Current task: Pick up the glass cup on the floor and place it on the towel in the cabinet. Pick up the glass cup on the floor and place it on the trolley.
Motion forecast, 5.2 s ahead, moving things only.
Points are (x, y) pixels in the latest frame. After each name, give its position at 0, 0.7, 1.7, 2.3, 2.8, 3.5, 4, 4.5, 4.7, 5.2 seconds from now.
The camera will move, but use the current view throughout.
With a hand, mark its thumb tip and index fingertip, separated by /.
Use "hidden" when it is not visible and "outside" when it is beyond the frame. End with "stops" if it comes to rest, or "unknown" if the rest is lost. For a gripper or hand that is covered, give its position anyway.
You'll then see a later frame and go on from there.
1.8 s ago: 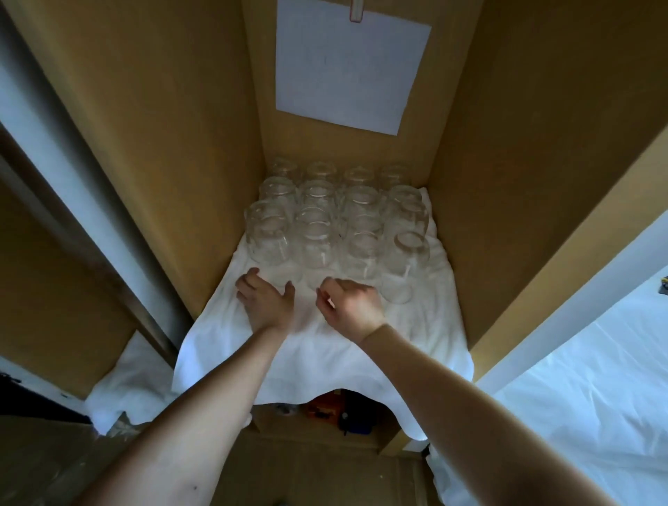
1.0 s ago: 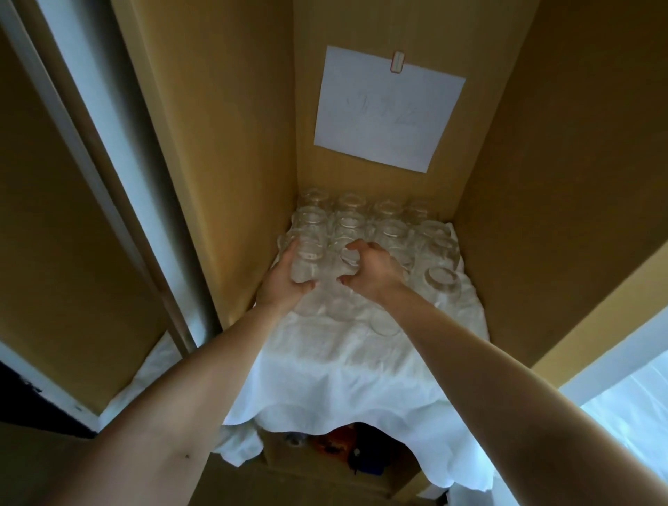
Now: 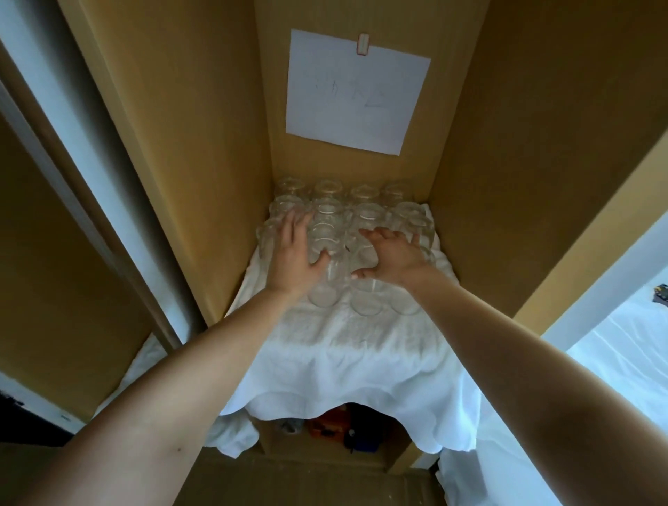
left hand: (328, 249)/(307, 212) (375, 284)/(387, 236) (343, 279)/(324, 234) (135, 444)/(131, 393) outside outside outside outside outside outside
right hand: (350, 271)/(362, 224) (403, 283)/(401, 237) (363, 267)/(361, 232) (171, 411)/(153, 377) outside outside outside outside outside outside

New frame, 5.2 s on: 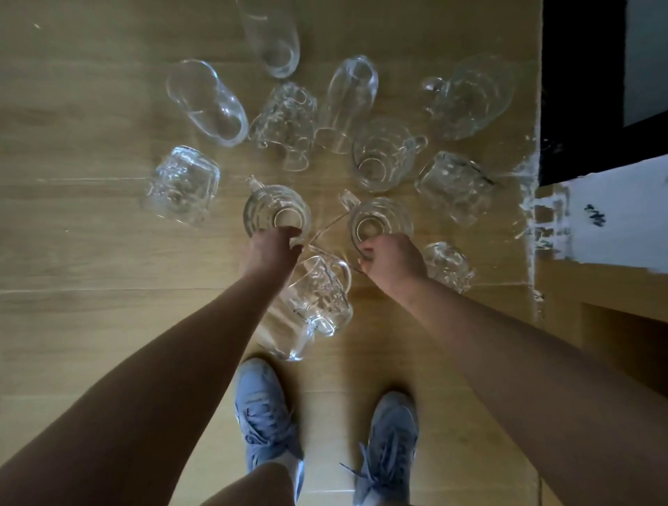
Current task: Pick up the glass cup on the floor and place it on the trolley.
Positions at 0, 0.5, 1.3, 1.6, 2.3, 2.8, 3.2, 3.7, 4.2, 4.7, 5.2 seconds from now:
dimpled glass mug with handle: (277, 213) (217, 242) hidden hidden hidden hidden hidden hidden hidden hidden hidden
dimpled glass mug with handle: (380, 224) (389, 243) hidden hidden hidden hidden hidden hidden hidden hidden hidden
left hand: (305, 244)/(302, 231) (252, 272)/(255, 270) unknown
right hand: (358, 262)/(359, 245) (363, 280)/(366, 283) unknown

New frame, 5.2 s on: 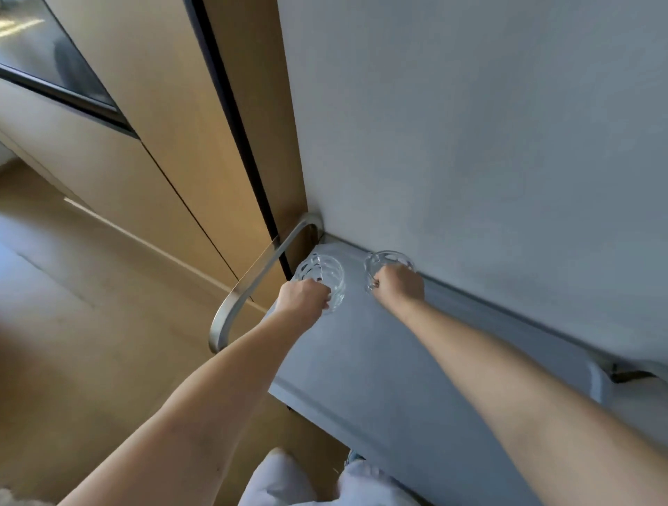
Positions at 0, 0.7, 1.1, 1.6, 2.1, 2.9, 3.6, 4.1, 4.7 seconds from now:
dimpled glass mug with handle: (320, 283) (332, 247) (333, 238) (334, 238) (329, 237) (329, 237) hidden hidden hidden
dimpled glass mug with handle: (388, 274) (371, 262) (370, 252) (371, 254) (367, 253) (367, 253) hidden hidden hidden
left hand: (317, 296)/(322, 297) (332, 265)/(334, 267) (338, 256)/(335, 260) (332, 259)/(335, 247) (319, 216)/(337, 214) (478, 391)/(493, 395) outside outside unknown
right hand: (380, 283)/(380, 285) (357, 272)/(357, 276) (360, 278)/(354, 273) (357, 276)/(357, 266) (397, 260)/(394, 246) (519, 477)/(547, 458) outside unknown

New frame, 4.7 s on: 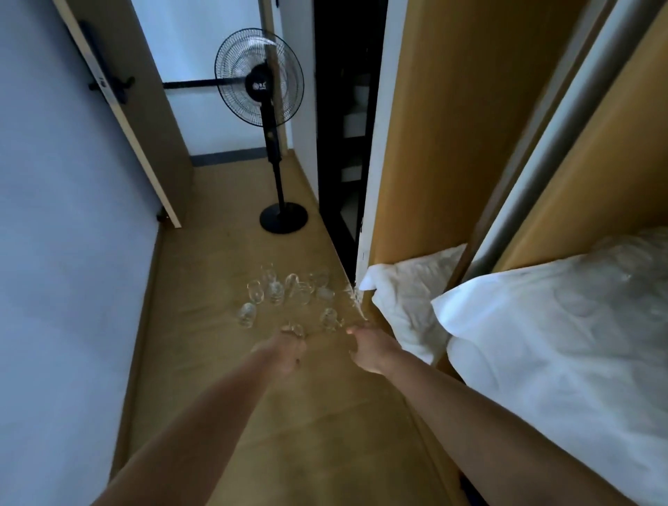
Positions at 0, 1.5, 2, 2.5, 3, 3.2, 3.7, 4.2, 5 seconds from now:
dimpled glass mug with handle: (276, 292) (276, 292) (276, 292) (276, 292) (276, 292) (276, 292) (276, 291) (273, 291) (228, 201)
dimpled glass mug with handle: (304, 293) (304, 293) (304, 293) (304, 293) (304, 293) (304, 293) (304, 292) (300, 273) (252, 179)
left hand: (297, 357)/(301, 342) (248, 227)/(255, 219) (271, 239)/(272, 233) (268, 258)/(271, 252) (274, 290)/(274, 283) (275, 292)/(274, 281) (272, 294)/(277, 284) (270, 281)/(272, 279) (222, 185)/(222, 190)
right hand: (355, 349)/(346, 324) (282, 210)/(276, 203) (295, 222)/(291, 215) (288, 244)/(291, 239) (292, 279)/(295, 274) (293, 289)/(297, 285) (296, 295)/(297, 297) (292, 275)/(293, 278) (241, 179)/(243, 180)

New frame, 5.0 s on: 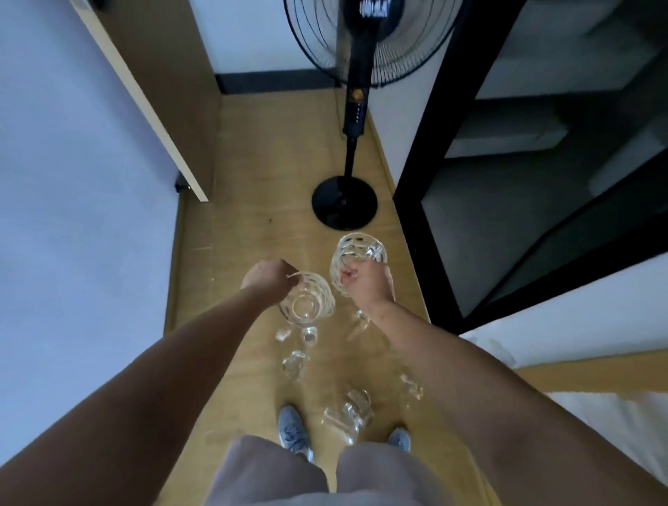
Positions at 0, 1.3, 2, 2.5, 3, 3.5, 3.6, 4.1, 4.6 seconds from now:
dimpled glass mug with handle: (359, 263) outside hidden hidden hidden hidden hidden hidden hidden
right hand: (341, 274)/(342, 268) outside unknown

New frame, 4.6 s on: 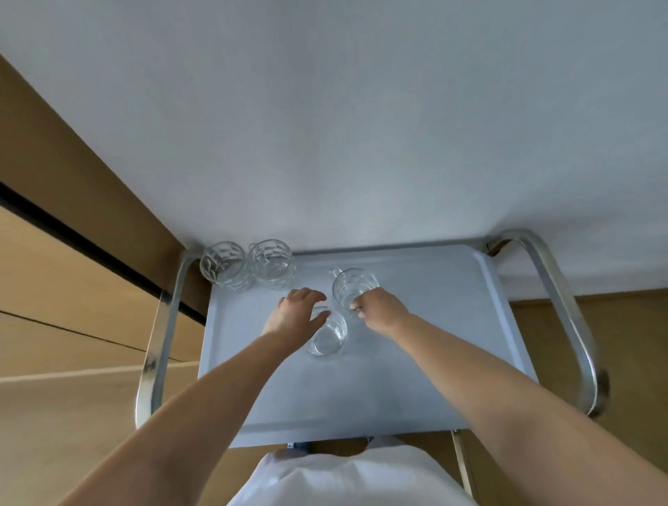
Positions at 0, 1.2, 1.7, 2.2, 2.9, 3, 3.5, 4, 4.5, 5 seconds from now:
dimpled glass mug with handle: (325, 330) (318, 325) (322, 331) (337, 325) (374, 283) (371, 276) (360, 258) (360, 254) (360, 252) hidden
dimpled glass mug with handle: (355, 290) (317, 259) (317, 261) (317, 261) (316, 258) (317, 258) (316, 261) (315, 262) (327, 250) (327, 250)
left hand: (326, 309)/(323, 295) (316, 347)/(322, 342) (303, 302)/(305, 284) (295, 287)/(301, 267) (313, 274)/(317, 273) (304, 271)/(316, 272) (299, 273)/(314, 274) (315, 282)/(315, 266) (359, 295)/(373, 284) (579, 399)/(603, 379)
right hand: (363, 309)/(351, 307) (333, 271)/(321, 266) (322, 342)/(325, 325) (346, 339)/(343, 341) (379, 307)/(374, 306) (375, 299)/(370, 298) (368, 277)/(363, 281) (366, 275)/(359, 260) (405, 328)/(414, 304) (652, 427)/(657, 399)

